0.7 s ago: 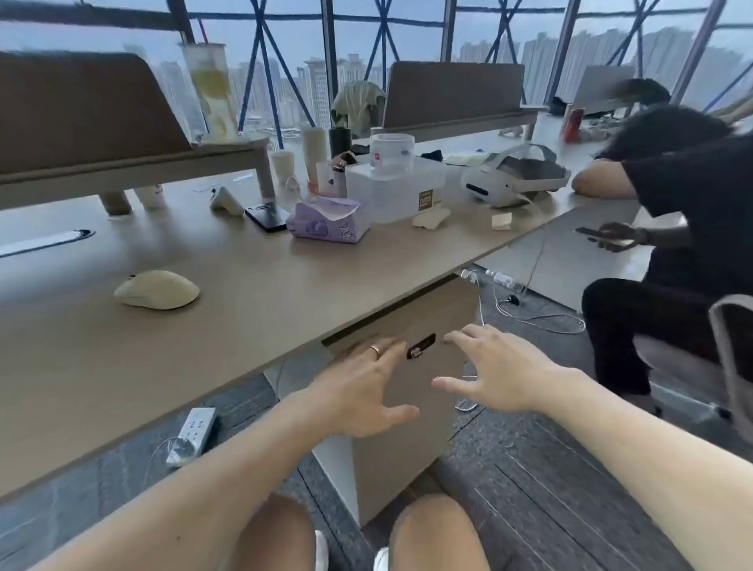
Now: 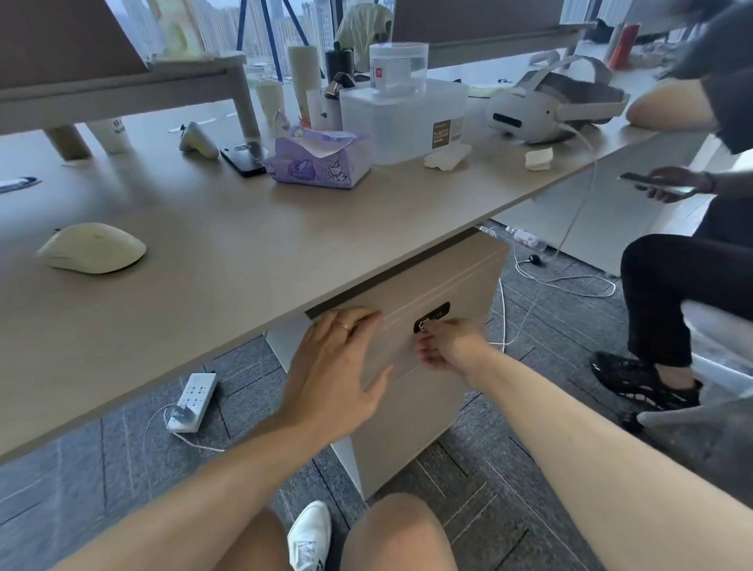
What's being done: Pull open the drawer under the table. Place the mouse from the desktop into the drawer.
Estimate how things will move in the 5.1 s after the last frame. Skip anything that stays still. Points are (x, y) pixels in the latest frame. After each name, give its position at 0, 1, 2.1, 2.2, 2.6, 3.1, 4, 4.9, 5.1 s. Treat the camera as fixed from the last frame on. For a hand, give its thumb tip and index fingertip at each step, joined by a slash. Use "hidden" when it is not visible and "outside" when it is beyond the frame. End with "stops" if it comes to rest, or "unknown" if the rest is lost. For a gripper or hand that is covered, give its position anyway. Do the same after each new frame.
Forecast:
light wood drawer with black lock: (426, 327) (508, 410) (565, 461) (567, 465) (557, 459) stops
cream computer mouse: (92, 248) (92, 248) (92, 248) (92, 248) (92, 248) (92, 248) (179, 231) (477, 346) (461, 356)
left hand: (389, 368)/(379, 315) (356, 336)/(385, 315) (376, 338)/(384, 317) (405, 343)/(393, 312) (340, 242)/(320, 183) outside (73, 305)/(74, 262) (403, 367)/(400, 300) (403, 363)/(398, 302)
right hand: (426, 323)/(422, 338) (526, 409)/(516, 427) (593, 460)/(573, 481) (596, 452)/(589, 491) (464, 275)/(497, 240) (78, 240)/(137, 194) (167, 250)/(147, 199) (478, 366)/(450, 322) (467, 380)/(441, 351)

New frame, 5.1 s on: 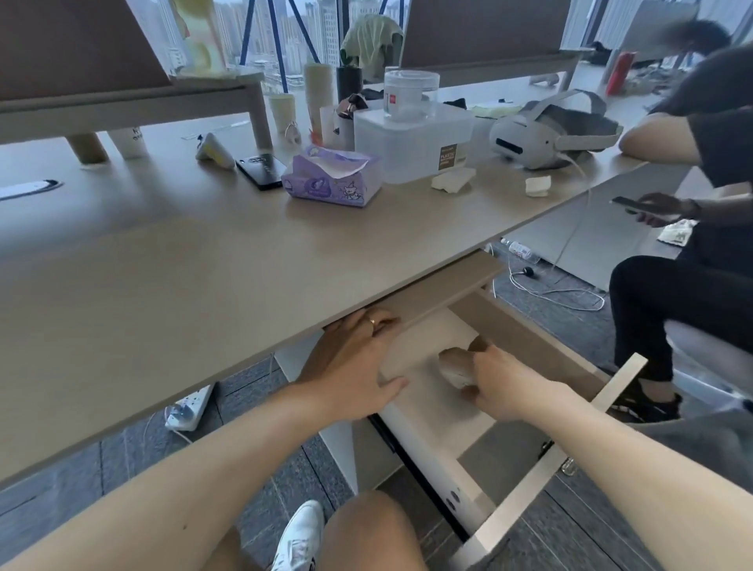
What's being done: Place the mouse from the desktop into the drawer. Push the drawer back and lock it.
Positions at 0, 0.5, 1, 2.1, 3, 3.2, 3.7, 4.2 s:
light wood drawer with black lock: (548, 465) (548, 465) (548, 465) (462, 381) (424, 344) stops
cream computer mouse: (461, 369) (458, 380) (467, 388) (467, 388) hidden hidden hidden hidden
left hand: (410, 375)/(407, 318) (403, 370)/(400, 321) (411, 372)/(402, 320) (429, 425)/(403, 320) (352, 364)/(393, 322) (351, 360)/(393, 321) (349, 359)/(392, 322) (375, 373)/(397, 332)
right hand: (466, 391)/(443, 363) (463, 394)/(447, 371) (474, 372)/(486, 329) (478, 345)/(476, 349) (402, 354)/(440, 328) (403, 351)/(438, 324) (400, 350)/(436, 323) (431, 371)/(457, 314)

